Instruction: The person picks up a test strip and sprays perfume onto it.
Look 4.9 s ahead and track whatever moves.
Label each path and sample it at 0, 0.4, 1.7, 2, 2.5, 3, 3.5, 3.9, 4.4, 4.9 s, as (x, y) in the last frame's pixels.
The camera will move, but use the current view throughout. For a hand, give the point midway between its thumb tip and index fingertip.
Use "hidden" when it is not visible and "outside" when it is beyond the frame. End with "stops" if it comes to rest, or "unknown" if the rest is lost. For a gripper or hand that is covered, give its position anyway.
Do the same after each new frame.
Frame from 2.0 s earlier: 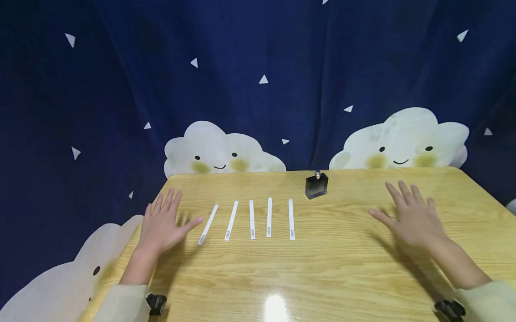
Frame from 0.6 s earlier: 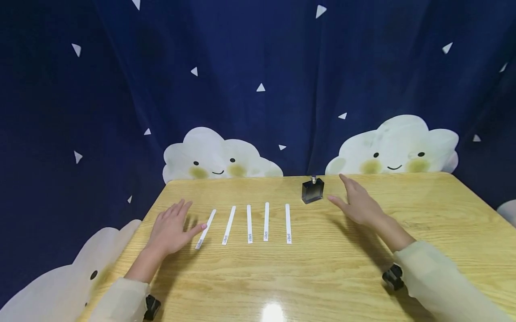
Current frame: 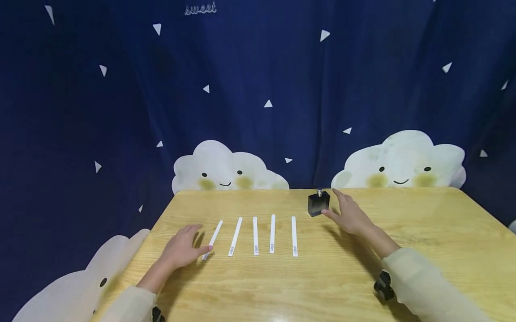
left hand: (209, 235) (210, 240) (209, 245) (206, 245) (205, 247) (205, 248) (206, 248) (202, 248) (202, 247) (206, 247)
right hand: (330, 199) (327, 198) (318, 196) (320, 197) (320, 192) stops

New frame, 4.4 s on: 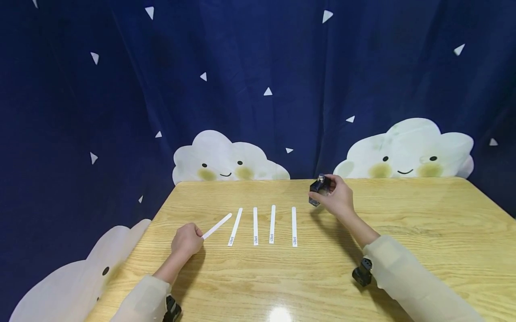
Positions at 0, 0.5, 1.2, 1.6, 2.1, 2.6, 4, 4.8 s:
black glass perfume bottle: (319, 189) (316, 188) (322, 199) (321, 205) (319, 206) (315, 209) (309, 209) (315, 208)
white paper test strip: (215, 227) (216, 226) (225, 220) (236, 212) (245, 206) (253, 204) (274, 208) (271, 207)
left hand: (202, 239) (206, 238) (221, 233) (232, 228) (242, 221) (250, 219) (268, 223) (265, 224)
right hand: (321, 185) (319, 183) (320, 187) (319, 192) (315, 195) (310, 200) (299, 203) (306, 202)

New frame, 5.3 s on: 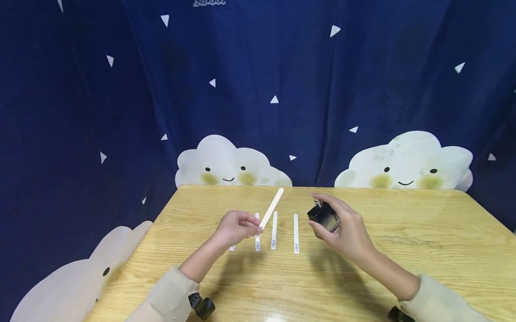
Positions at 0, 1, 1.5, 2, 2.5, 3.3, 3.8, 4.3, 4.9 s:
black glass perfume bottle: (323, 216) (331, 222) (342, 221) (342, 222) (341, 222) (339, 225) stops
white paper test strip: (271, 209) (230, 214) (222, 222) (223, 226) (227, 221) stops
white paper test strip: (232, 248) (232, 248) (232, 248) (232, 248) (232, 248) (246, 226) stops
left hand: (263, 228) (228, 232) (217, 236) (214, 239) (227, 239) (232, 242) (231, 241) (231, 242) (236, 240)
right hand: (314, 209) (326, 213) (337, 211) (338, 212) (336, 213) (334, 215) stops

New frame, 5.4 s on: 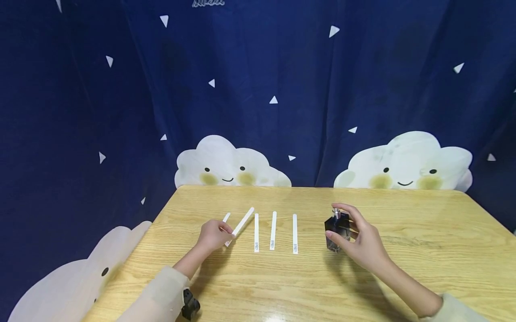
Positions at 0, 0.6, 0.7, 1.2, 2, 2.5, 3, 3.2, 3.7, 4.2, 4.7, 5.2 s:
black glass perfume bottle: (337, 228) (327, 228) (325, 226) (315, 221) (302, 216) (296, 213) (298, 215) (297, 214) (298, 215) (301, 215) (310, 216) (315, 217)
white paper test strip: (240, 226) (241, 220) (244, 219) (253, 218) (261, 220) (269, 219) (272, 222) (272, 222) (273, 223) (273, 222) (264, 223) (252, 226)
left hand: (235, 236) (240, 232) (243, 231) (253, 231) (262, 233) (270, 233) (272, 235) (272, 236) (273, 238) (272, 237) (262, 237) (249, 238)
right hand: (332, 218) (321, 218) (319, 217) (310, 213) (294, 209) (288, 208) (290, 211) (290, 211) (292, 212) (293, 211) (302, 211) (308, 213)

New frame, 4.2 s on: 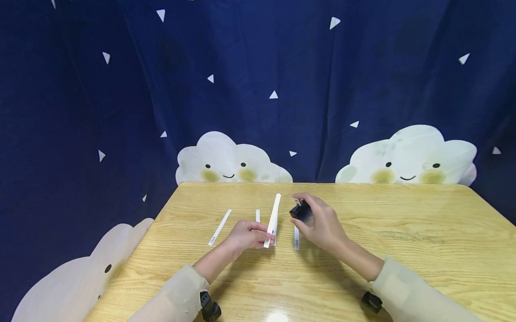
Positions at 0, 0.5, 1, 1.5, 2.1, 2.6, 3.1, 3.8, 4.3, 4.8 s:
black glass perfume bottle: (302, 212) (311, 212) (316, 214) (315, 215) (313, 216) (313, 217) (315, 219) (314, 221) stops
white paper test strip: (272, 220) (264, 221) (252, 225) (242, 229) (238, 223) stops
white paper test strip: (258, 216) (258, 216) (258, 216) (258, 216) (258, 216) (258, 216) (253, 237) (255, 242) stops
left hand: (273, 234) (263, 234) (250, 235) (240, 237) (239, 233) (260, 236) (253, 235) stops
right hand: (294, 208) (303, 208) (309, 209) (307, 210) (305, 211) (306, 212) (307, 214) (306, 217) stops

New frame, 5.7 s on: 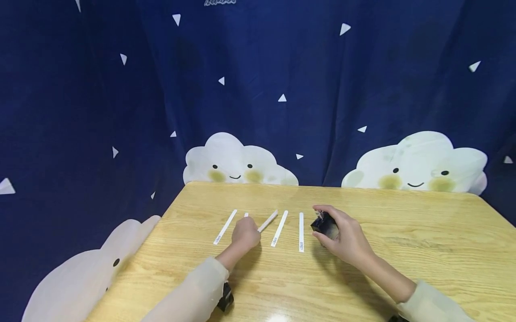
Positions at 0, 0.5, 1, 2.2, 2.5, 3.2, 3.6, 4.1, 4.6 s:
black glass perfume bottle: (324, 224) (324, 224) (317, 220) (305, 213) (304, 216) (309, 219) (311, 221) stops
white paper test strip: (266, 224) (268, 221) (267, 216) (276, 220) (276, 221) (260, 223) (257, 229) (258, 225) (258, 225)
left hand: (256, 237) (265, 231) (269, 226) (276, 231) (276, 231) (262, 232) (260, 237) (258, 234) (276, 238)
right hand: (316, 220) (316, 219) (308, 214) (298, 209) (297, 211) (302, 212) stops

